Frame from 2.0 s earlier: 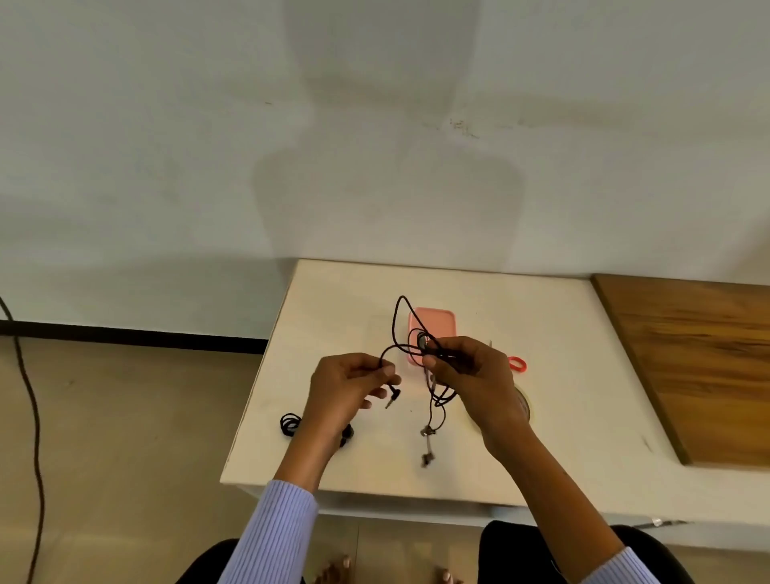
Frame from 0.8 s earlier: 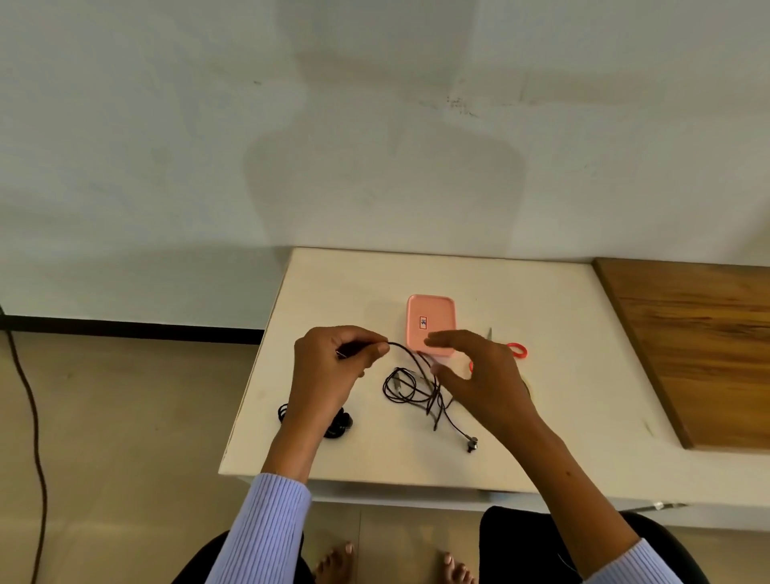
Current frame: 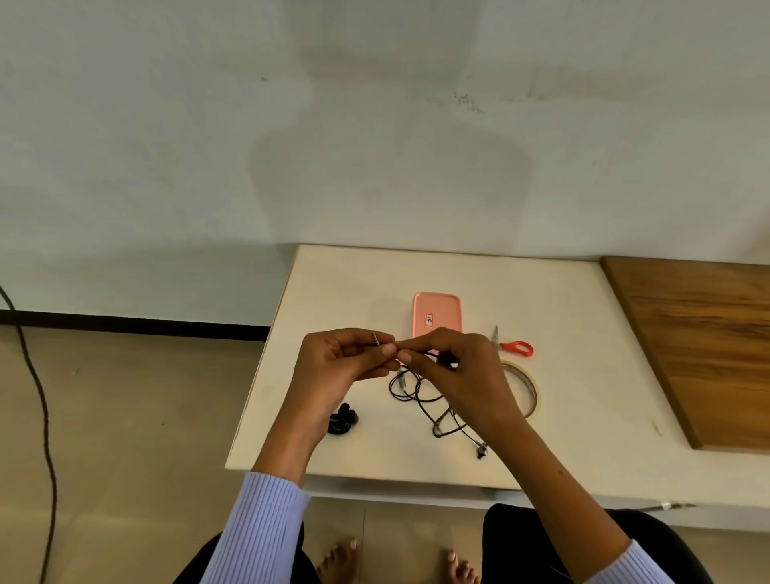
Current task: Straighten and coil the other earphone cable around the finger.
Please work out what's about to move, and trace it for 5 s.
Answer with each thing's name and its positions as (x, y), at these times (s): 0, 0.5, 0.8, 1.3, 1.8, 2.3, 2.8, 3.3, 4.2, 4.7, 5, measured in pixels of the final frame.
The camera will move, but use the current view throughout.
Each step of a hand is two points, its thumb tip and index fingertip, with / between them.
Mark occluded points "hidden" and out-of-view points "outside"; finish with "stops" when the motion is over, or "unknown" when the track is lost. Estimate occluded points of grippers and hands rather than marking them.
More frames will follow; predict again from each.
black wired earphones with silver earbuds: (427, 388) (440, 384) (439, 388) (433, 387) (449, 378) (435, 381) (456, 378) (458, 389) (434, 364) (424, 369) (435, 373)
left hand: (389, 349)/(390, 339) (345, 350)/(347, 339) (354, 356)/(338, 321) (392, 340)/(394, 326) (369, 332)/(369, 320) (411, 352)/(422, 308) (351, 319)/(360, 311) (380, 348)/(397, 295) (352, 319)/(361, 312) (421, 336)/(428, 323) (417, 346)/(426, 339)
right hand: (401, 353)/(393, 345) (442, 354)/(442, 351) (446, 346)/(443, 347) (438, 351)/(435, 348) (469, 351)/(470, 350) (438, 341)/(438, 341) (453, 346)/(448, 338) (448, 340)/(444, 338) (468, 345)/(460, 337) (440, 347)/(439, 323) (457, 361)/(456, 343)

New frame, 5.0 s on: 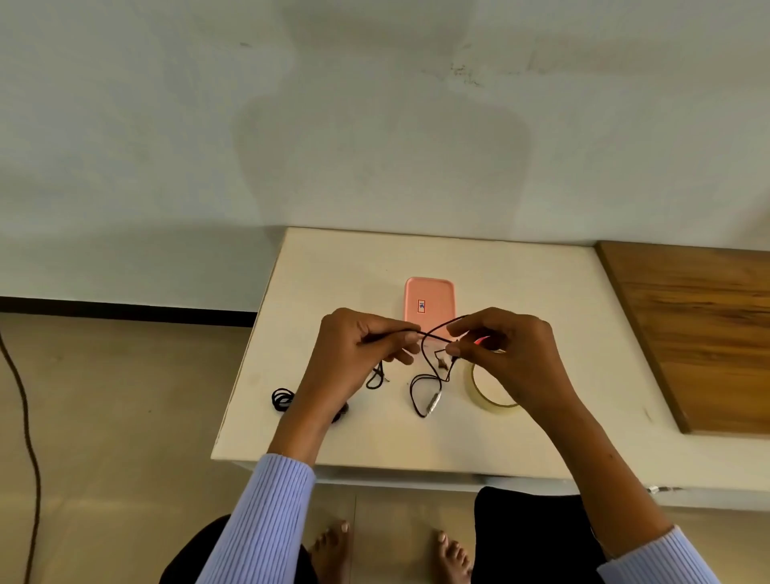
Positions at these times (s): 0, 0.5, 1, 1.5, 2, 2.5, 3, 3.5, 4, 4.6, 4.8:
black wired earphones with silver earbuds: (427, 361) (433, 348) (438, 339) (445, 336) (427, 361) (432, 360) (439, 365) (437, 361) (412, 361) (411, 350) (411, 346)
left hand: (409, 333)/(418, 326) (362, 298)/(372, 296) (367, 304)/(376, 302) (385, 307)/(397, 304) (402, 321)/(415, 320) (350, 295)/(359, 292) (403, 337)/(395, 281) (386, 315)/(399, 305) (356, 327)/(369, 279) (366, 315)/(379, 305) (352, 315)/(367, 285)
right hand: (450, 348)/(449, 330) (488, 325)/(481, 322) (485, 306)/(476, 296) (484, 297)/(468, 288) (438, 309)/(426, 313) (462, 323)/(456, 318) (464, 314)/(462, 315) (448, 328)/(445, 327) (457, 332)/(455, 333) (447, 332)/(441, 321) (448, 331)/(437, 318)

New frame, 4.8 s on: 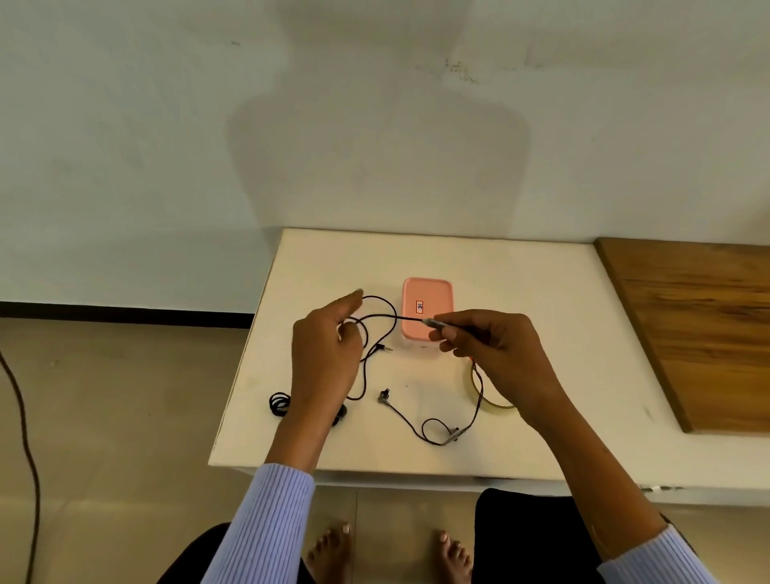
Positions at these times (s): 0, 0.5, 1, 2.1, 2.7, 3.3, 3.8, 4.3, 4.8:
black wired earphones with silver earbuds: (409, 349) (417, 357) (433, 349) (425, 340) (434, 325) (404, 358) (376, 367) (365, 360) (377, 358)
left hand: (348, 318)/(364, 287) (404, 295)/(409, 300) (401, 269)/(405, 278) (414, 323)/(415, 278) (387, 306)/(401, 297) (384, 327)/(402, 314) (332, 314)/(344, 304) (338, 321)/(348, 312) (353, 307)/(369, 336)
right hand: (446, 334)/(435, 320) (423, 327)/(427, 319) (435, 317)/(431, 310) (469, 318)/(459, 335) (481, 339)/(475, 347) (477, 349)/(477, 356) (433, 359)/(426, 341) (385, 359)/(376, 348) (408, 312)/(405, 297)

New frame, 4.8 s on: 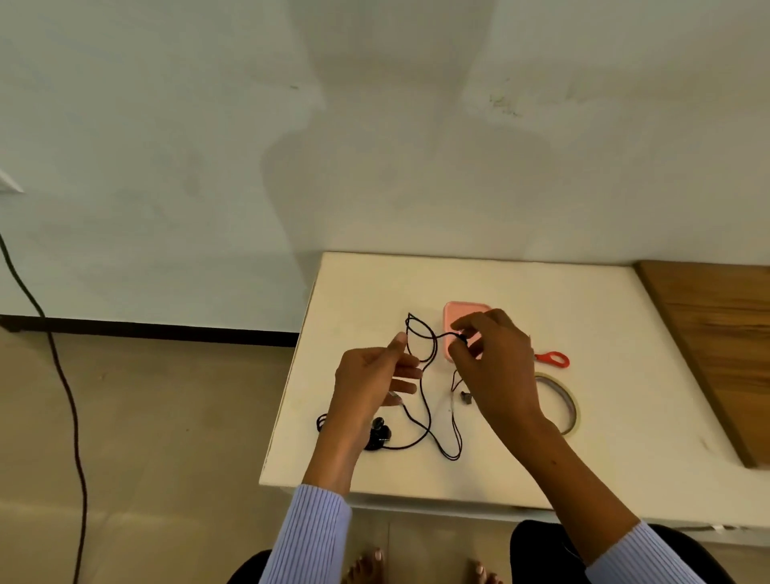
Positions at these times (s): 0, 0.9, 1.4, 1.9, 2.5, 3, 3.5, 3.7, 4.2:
black wired earphones with silver earbuds: (425, 383) (432, 403) (428, 399) (423, 391) (431, 400) (440, 407) (449, 402) stops
left hand: (403, 334)/(418, 361) (446, 364)/(463, 376) (430, 329)/(443, 313) (427, 342)/(401, 301) (432, 384)/(418, 336) (448, 407)/(460, 361) (450, 415)/(466, 360) stops
right hand: (455, 338)/(452, 323) (442, 366)/(422, 350) (443, 353)/(434, 355) (416, 375)/(402, 356) (444, 389)/(436, 384) (448, 380)/(440, 372) (456, 341)/(445, 332) (457, 333)/(445, 325) (454, 333)/(445, 326)

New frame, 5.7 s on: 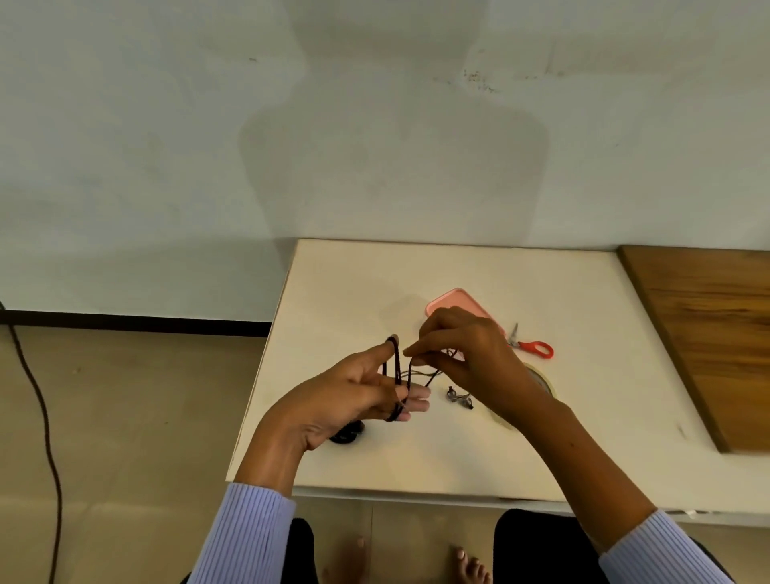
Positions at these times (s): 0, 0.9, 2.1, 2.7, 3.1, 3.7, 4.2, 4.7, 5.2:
black wired earphones with silver earbuds: (404, 379) (411, 387) (398, 383) (418, 385) (418, 386) (376, 344) (391, 370) (405, 382) (420, 388)
left hand: (408, 391)/(404, 337) (415, 401)/(445, 347) (407, 391)/(392, 339) (423, 406)/(431, 349) (421, 401)/(444, 349) (370, 321)/(348, 295) (405, 380)/(386, 330) (416, 398)/(435, 351) (425, 412)/(453, 361)
right hand: (413, 357)/(405, 350) (420, 341)/(403, 339) (415, 362)/(407, 355) (426, 323)/(414, 318) (426, 330)/(410, 327) (399, 371)/(384, 372) (411, 374)/(404, 365) (413, 361)/(411, 349) (432, 333)/(420, 319)

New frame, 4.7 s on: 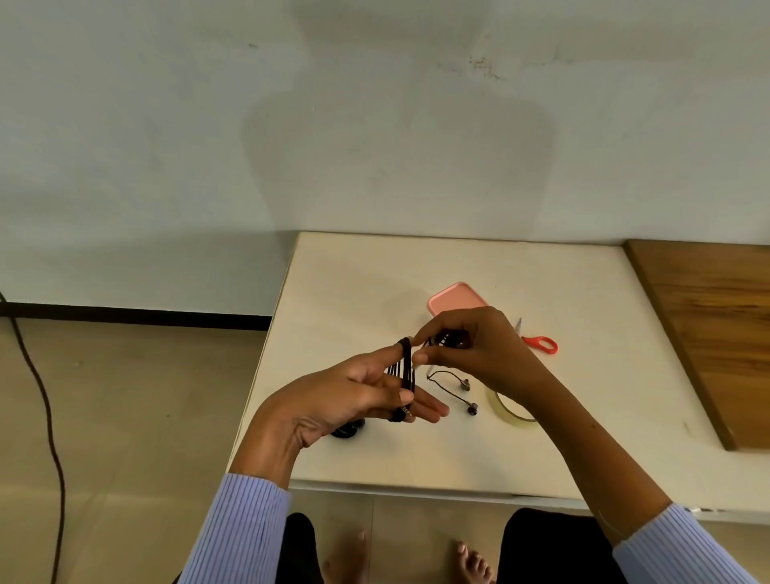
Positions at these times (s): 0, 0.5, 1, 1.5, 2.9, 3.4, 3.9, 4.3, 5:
black wired earphones with silver earbuds: (407, 377) (422, 383) (417, 386) (403, 354) (411, 382) (408, 352) (403, 349) (405, 330) (392, 334)
left hand: (417, 393)/(437, 345) (426, 407)/(456, 355) (419, 408)/(455, 355) (407, 358)/(437, 320) (424, 399)/(448, 349) (413, 366)/(439, 318) (413, 357)/(433, 328) (393, 342)/(407, 327) (400, 349)/(419, 345)
right hand: (414, 355)/(413, 343) (434, 327)/(422, 313) (440, 327)/(424, 318) (411, 331)/(401, 325) (425, 352)/(415, 341) (415, 338)/(401, 338) (411, 353)/(382, 347) (430, 327)/(431, 313) (397, 345)/(387, 335)

